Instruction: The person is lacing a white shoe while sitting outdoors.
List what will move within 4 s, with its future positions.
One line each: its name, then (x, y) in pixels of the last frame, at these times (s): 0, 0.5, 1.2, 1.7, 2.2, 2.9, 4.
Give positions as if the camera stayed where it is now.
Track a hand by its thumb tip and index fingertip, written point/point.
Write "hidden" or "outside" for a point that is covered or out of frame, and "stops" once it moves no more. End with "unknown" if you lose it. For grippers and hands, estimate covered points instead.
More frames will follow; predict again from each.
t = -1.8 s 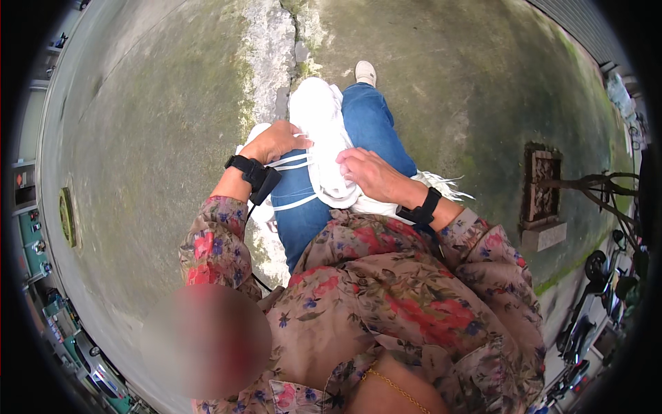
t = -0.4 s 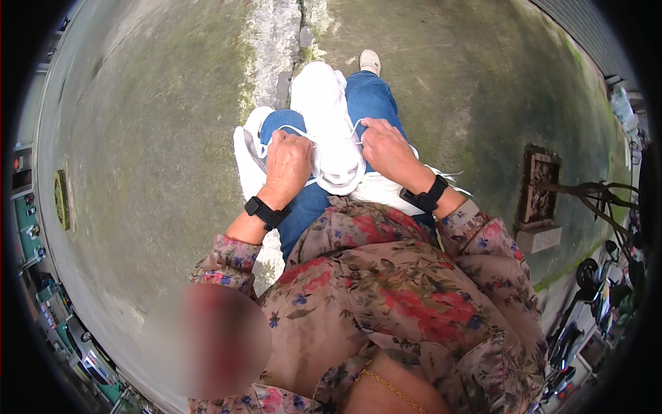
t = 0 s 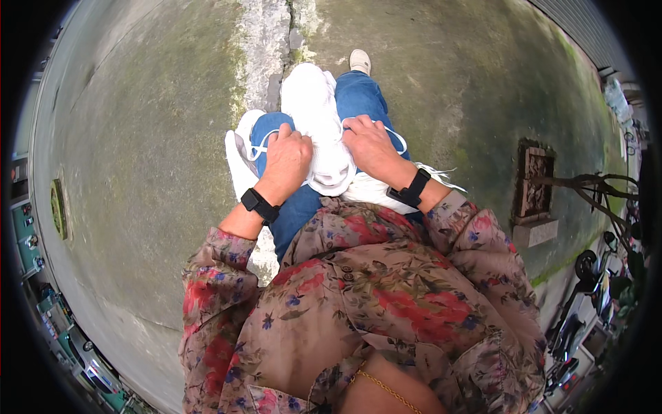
white shoelace: (343, 129) (346, 131) (334, 140) (370, 129) (298, 153) (331, 123) (347, 82)
left hand: (302, 150)/(300, 150) (305, 160)/(298, 149) (297, 144)/(302, 132) (290, 146)/(293, 137) (286, 147)/(284, 143) (281, 140)/(279, 135) (351, 130)/(352, 124)
right hand: (351, 145)/(351, 142) (350, 147)/(358, 144) (348, 147)/(346, 145) (463, 54)/(453, 51) (319, 157)/(324, 159) (384, 98)/(374, 111) (417, 29)/(406, 46)

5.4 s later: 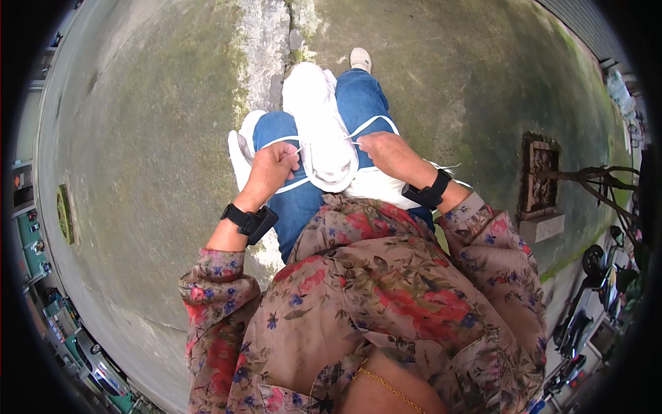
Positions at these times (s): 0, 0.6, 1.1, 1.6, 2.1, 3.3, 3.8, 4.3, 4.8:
white shoe upper: (320, 126) (320, 126) (319, 126) (317, 125) (313, 123) (303, 129) (303, 129) (303, 129) hidden
white shoe upper: (239, 160) (239, 160) (239, 160) (239, 160) (239, 160) (224, 192) (210, 149) (251, 138) (309, 140)
white shoelace: (354, 135) (343, 139) (342, 142) (343, 136) (343, 127) (289, 160) (289, 160) (289, 160) hidden
left hand: (296, 155)/(298, 158) (295, 158)/(295, 159) (298, 158)/(295, 161) (307, 161)/(305, 160) (312, 165)/(311, 162) (201, 171)/(200, 167) (210, 109)/(213, 93) (254, 180)/(254, 190) (298, 184)/(293, 167)
right hand: (366, 148)/(371, 150) (359, 151)/(361, 151) (363, 149)/(365, 148) (345, 149)/(352, 146) (348, 153)/(349, 149) (379, 114)/(376, 106) (236, 159)/(247, 149) (289, 128)/(278, 125) (355, 117)/(339, 111)

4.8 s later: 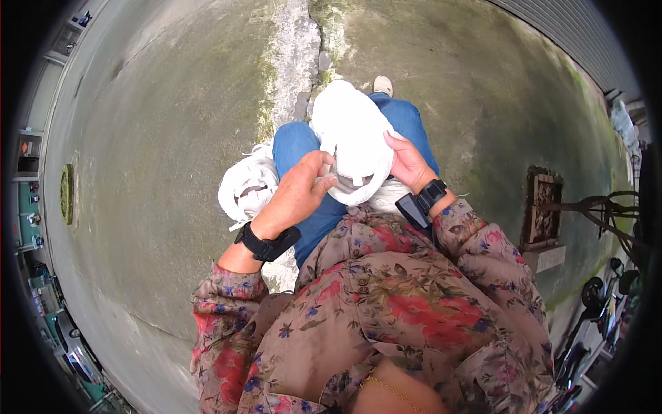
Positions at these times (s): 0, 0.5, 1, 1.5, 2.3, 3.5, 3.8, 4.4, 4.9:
white shoelace: hidden hidden hidden hidden (402, 184) (461, 91) (405, 135) (361, 130) (357, 134)
left hand: (331, 183)/(328, 167) (340, 190)/(345, 173) (343, 189)/(354, 171) (336, 167)/(325, 155) (380, 173)/(382, 169) (373, 129)/(373, 138) (357, 150)/(349, 156) (347, 137)/(343, 133) (347, 135)/(341, 134)
right hand: (385, 132)/(370, 126) (389, 155)/(377, 163) (380, 149)/(373, 151) (373, 166)/(377, 154) (425, 187)/(421, 181) (541, 74)/(541, 78) (439, 121)/(430, 105) (372, 128)/(375, 134) (367, 133)/(371, 138)

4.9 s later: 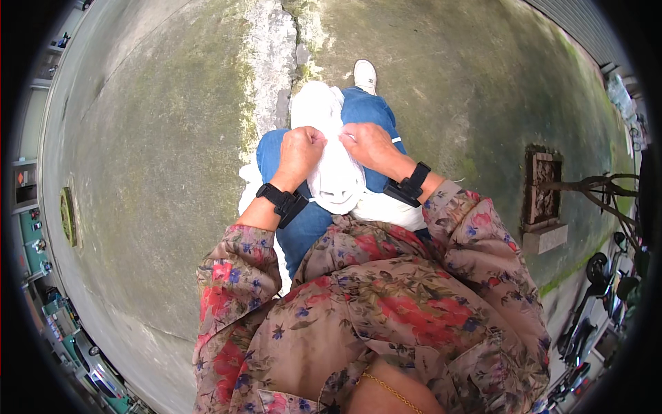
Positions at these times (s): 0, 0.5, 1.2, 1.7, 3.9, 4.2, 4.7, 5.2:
left hand: (323, 141)/(317, 140) (322, 140)/(316, 140) (319, 148)/(312, 137) (319, 143)/(315, 134) (329, 134)/(334, 140) (331, 133)/(335, 138) (311, 142)/(314, 148) (304, 147)/(304, 151)
right hand: (343, 138)/(348, 141) (340, 136)/(342, 139) (341, 135)/(340, 136) (335, 136)/(330, 131) (354, 144)/(359, 147) (348, 135)/(349, 137) (343, 149)/(350, 141) (353, 148)/(349, 143)

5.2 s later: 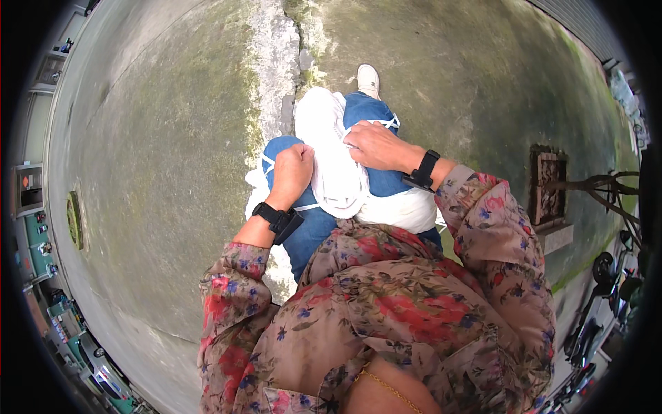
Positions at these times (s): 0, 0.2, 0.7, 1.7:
right hand: (357, 153)/(354, 148) (355, 151)/(352, 146) (353, 156)/(351, 153) (327, 159)/(330, 157)

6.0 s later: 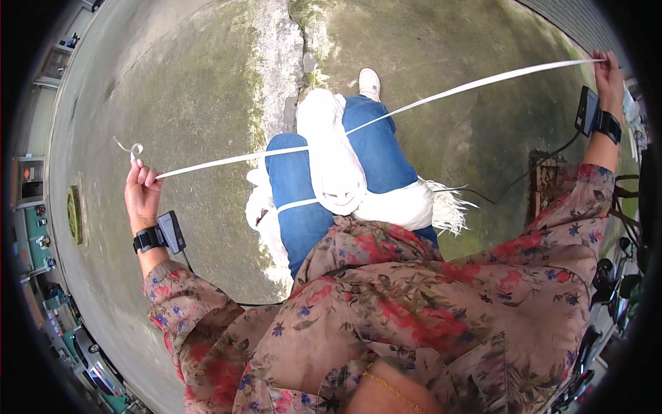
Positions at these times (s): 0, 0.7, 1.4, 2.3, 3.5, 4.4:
white shoe upper: (331, 151) (331, 151) (321, 152) (324, 150) (326, 152) (317, 149)
white shoelace: (331, 140) (329, 143) (325, 142) (334, 140) (401, 131) (352, 148)
left hand: (131, 165)/(138, 168) (289, 165)/(292, 163) (302, 162)/(300, 164) (312, 159)/(308, 157) (307, 141)/(307, 137) (298, 145)/(299, 136)
right hand: (599, 59)/(598, 56) (355, 152)/(357, 154) (347, 151)/(352, 149) (350, 160)/(350, 155) (604, 54)/(601, 64) (326, 168)/(329, 169)

